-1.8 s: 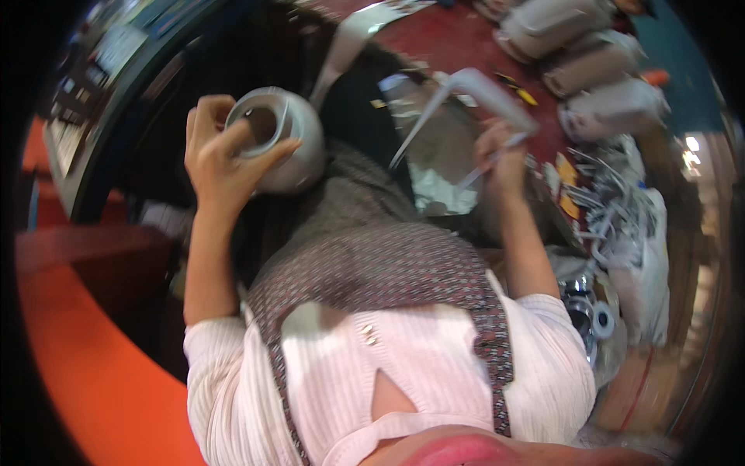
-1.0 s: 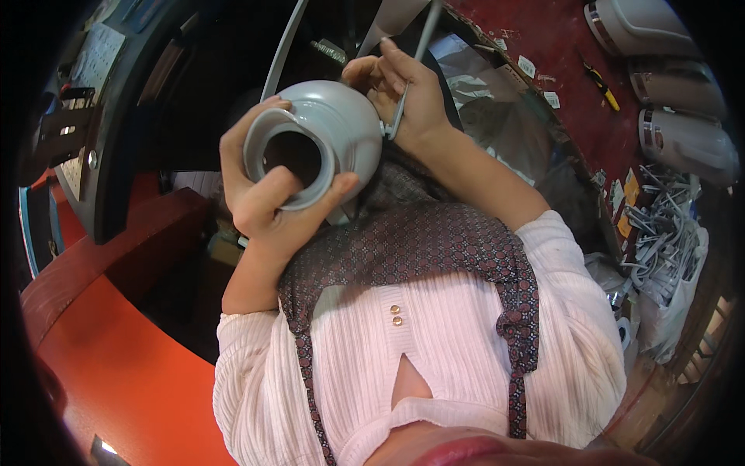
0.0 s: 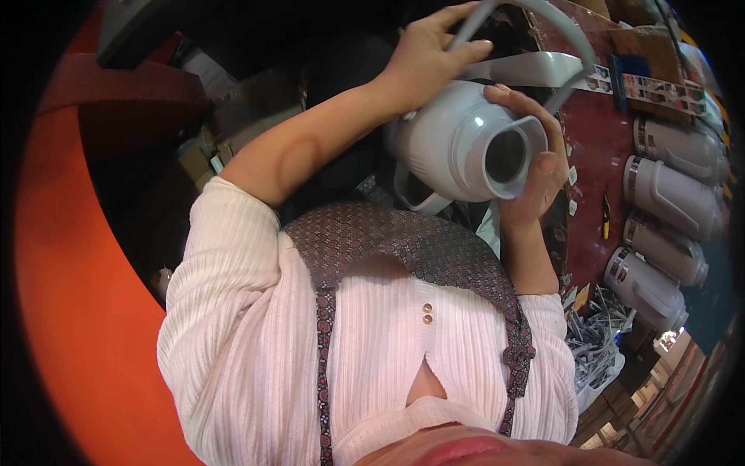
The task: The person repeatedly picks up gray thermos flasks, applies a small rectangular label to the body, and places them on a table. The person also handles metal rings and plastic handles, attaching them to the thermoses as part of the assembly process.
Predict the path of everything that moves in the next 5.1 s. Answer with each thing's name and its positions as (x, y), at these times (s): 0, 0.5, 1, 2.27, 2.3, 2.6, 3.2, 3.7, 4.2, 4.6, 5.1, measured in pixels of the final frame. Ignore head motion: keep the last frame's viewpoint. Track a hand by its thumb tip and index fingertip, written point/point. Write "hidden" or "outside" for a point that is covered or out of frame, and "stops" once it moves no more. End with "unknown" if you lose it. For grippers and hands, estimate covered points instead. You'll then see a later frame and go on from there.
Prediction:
gray thermos flask: (463, 142) (571, 147) (662, 240) stops
gray thermos flask: hidden hidden hidden hidden hidden hidden hidden outside (464, 78) (473, 62) (473, 57)
small rectangular label: hidden hidden hidden hidden hidden hidden (542, 124) (595, 50) outside (497, 12) (495, 6)
left hand: (480, 47)/(474, 11) (510, 131)/(518, 98) (437, 147)/(446, 131) (417, 152)/(428, 135) (414, 148)/(423, 129) (211, 191)/(192, 181) (223, 188)/(211, 181) (172, 115)/(119, 106) outside outside outside
right hand: (545, 155)/(517, 97) (632, 229)/(613, 208) (677, 255)/(673, 254) (585, 73)/(585, 73) (577, 70)/(578, 70) (542, 133)/(542, 122) (509, 131)/(514, 130) (580, 75)/(590, 49) outside (528, 21)/(523, 19) (517, 11)/(517, 7)

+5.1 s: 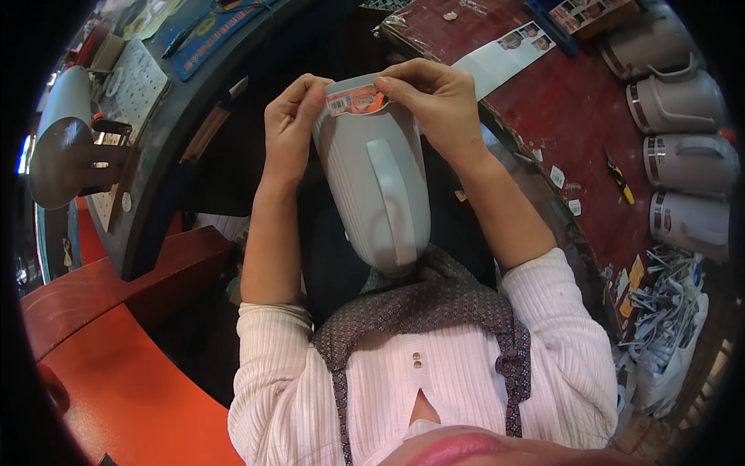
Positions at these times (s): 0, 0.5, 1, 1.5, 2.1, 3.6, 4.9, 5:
gray thermos flask: (372, 175) (393, 207) (368, 299) (462, 291) (435, 329) hidden (400, 298) (412, 306)
yellow utility knife: (619, 181) (619, 181) (619, 181) (580, 216) (552, 310) (641, 182) stops
small rectangular label: (356, 101) (372, 147) hidden hidden hidden hidden hidden hidden
left hand: (334, 93)/(338, 91) (322, 156)/(338, 121) (359, 422)/(292, 382) (472, 311)/(534, 160) (453, 348)/(562, 225) unknown
right hand: (377, 87)/(377, 78) (391, 126)/(411, 101) (439, 209)/(435, 201) (582, 230)/(572, 207) (563, 298)/(555, 297) (598, 196)/(608, 186) (466, 235)/(481, 230) (462, 244)/(474, 241)

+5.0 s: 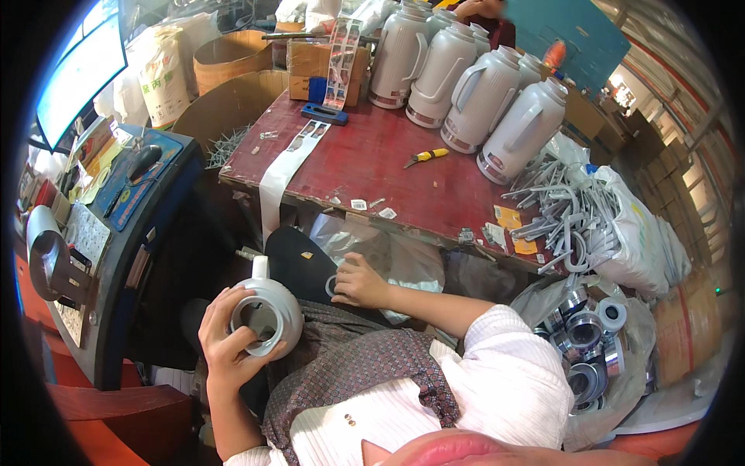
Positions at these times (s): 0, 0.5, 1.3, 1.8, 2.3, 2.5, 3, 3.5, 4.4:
gray thermos flask: (267, 315) (293, 304) (302, 300) (305, 300) (301, 301) (301, 301) (305, 303) (298, 277) (92, 131)
small gray plastic ring: (333, 285) (311, 233) hidden hidden hidden hidden hidden hidden hidden
left hand: (281, 343)/(252, 338) (313, 320)/(258, 253) (331, 312)/(308, 278) (333, 315)/(315, 303) (336, 320)/(327, 305) (333, 321)/(325, 306) (323, 328)/(307, 314) (328, 312)/(319, 293) (52, 276)/(42, 267)
right hand: (337, 299)/(343, 291) (322, 251)/(304, 231) (342, 309)/(338, 304) (346, 311)/(335, 313) (351, 312)/(344, 310) (350, 313)/(340, 307) (328, 337)/(324, 314) (323, 325)/(319, 294) (135, 124)/(130, 112)

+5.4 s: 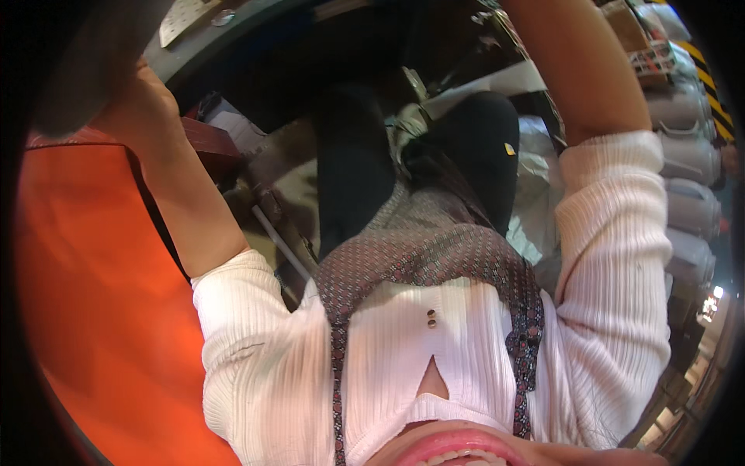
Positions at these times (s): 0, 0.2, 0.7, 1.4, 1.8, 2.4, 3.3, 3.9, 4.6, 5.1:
gray thermos flask: (93, 58) (351, 17) (436, 98) (397, 85) (317, 68) (473, 61) (529, 68) (475, 59) (445, 104) (449, 83)
gray U-shaped plastic handle: hidden hidden hidden hidden hidden hidden hidden hidden (664, 249) (494, 132)
chrome-rimmed gray thermos base: hidden hidden hidden (645, 303) (452, 112) (532, 93) (501, 84) (448, 112) hidden hidden
left hand: (135, 50)/(89, 74) (237, 65)/(177, 52) outside outside (178, 36)/(207, 28) (286, 22)/(310, 19) outside outside (423, 82)/(411, 72) (461, 72)/(420, 59)

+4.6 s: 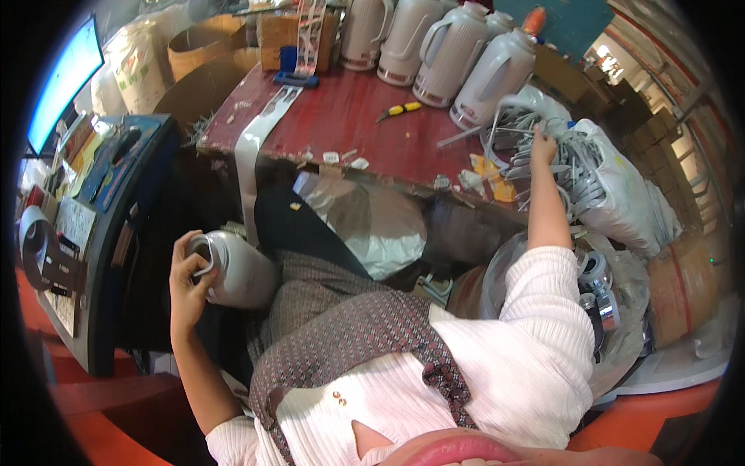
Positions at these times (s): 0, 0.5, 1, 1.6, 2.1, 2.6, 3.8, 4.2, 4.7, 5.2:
gray thermos flask: (233, 270) (217, 264) (220, 267) (291, 244) (295, 233) (221, 216) (398, 45) stops
gray U-shaped plastic handle: (506, 107) (289, 237) (246, 177) (192, 180) (199, 158) (143, 232) hidden hidden hidden hidden
white label backing strip: (253, 136) (253, 136) (253, 136) (253, 136) (253, 136) (253, 136) (291, 154) (296, 122) stops
left hand: (214, 271)/(202, 274) (205, 258)/(188, 273) (228, 259)/(201, 277) (202, 222)/(206, 218) (204, 201)/(211, 191) (143, 220)/(128, 203) (280, 257)/(278, 246) (216, 290)/(206, 283) outside (252, 451)/(248, 456)
right hand: (537, 127)/(543, 133) (328, 240)/(343, 259) (239, 185)/(253, 213) (242, 187)/(239, 186) (243, 200)/(231, 205) (259, 249)/(262, 231) (293, 101)/(297, 96) (297, 119)/(287, 117) (295, 155)/(293, 149) (250, 204)/(244, 202)

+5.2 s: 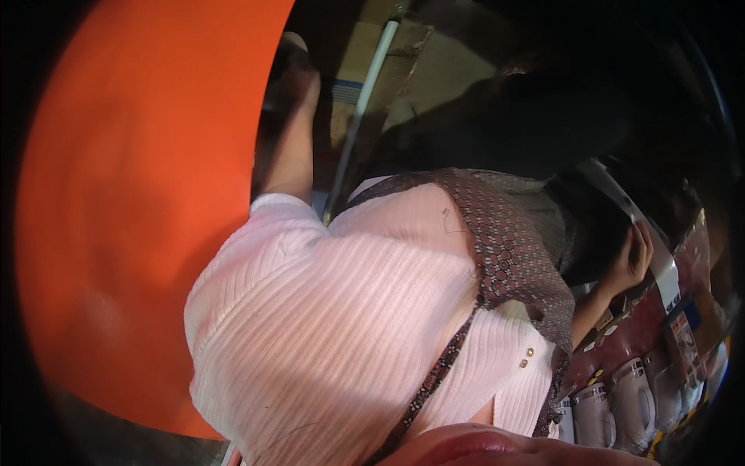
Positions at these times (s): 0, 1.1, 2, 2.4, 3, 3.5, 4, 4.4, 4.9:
gray thermos flask: (285, 68) (637, 247) (657, 274) (655, 268) (651, 266) (637, 302) (617, 325) (604, 317) (594, 305)
yellow utility knife: (599, 374) (599, 374) (599, 374) (599, 374) (599, 374) (611, 353) (631, 387) (609, 367) (534, 361)
left hand: (306, 60)/(297, 53) (702, 237)/(695, 215) (701, 259)/(694, 216) (699, 257)/(696, 230) (649, 332)/(702, 298) (619, 314)/(689, 280) (585, 338)/(660, 355) (577, 332)/(635, 372) (563, 313)/(568, 326)
right hand: (630, 231)/(636, 225) (700, 282)/(706, 289) (693, 284)/(693, 271) (693, 284)/(694, 284) (642, 264)/(632, 250) (602, 351)/(606, 358) (621, 366)/(632, 362) (595, 356)/(602, 352) (544, 332)/(524, 332)

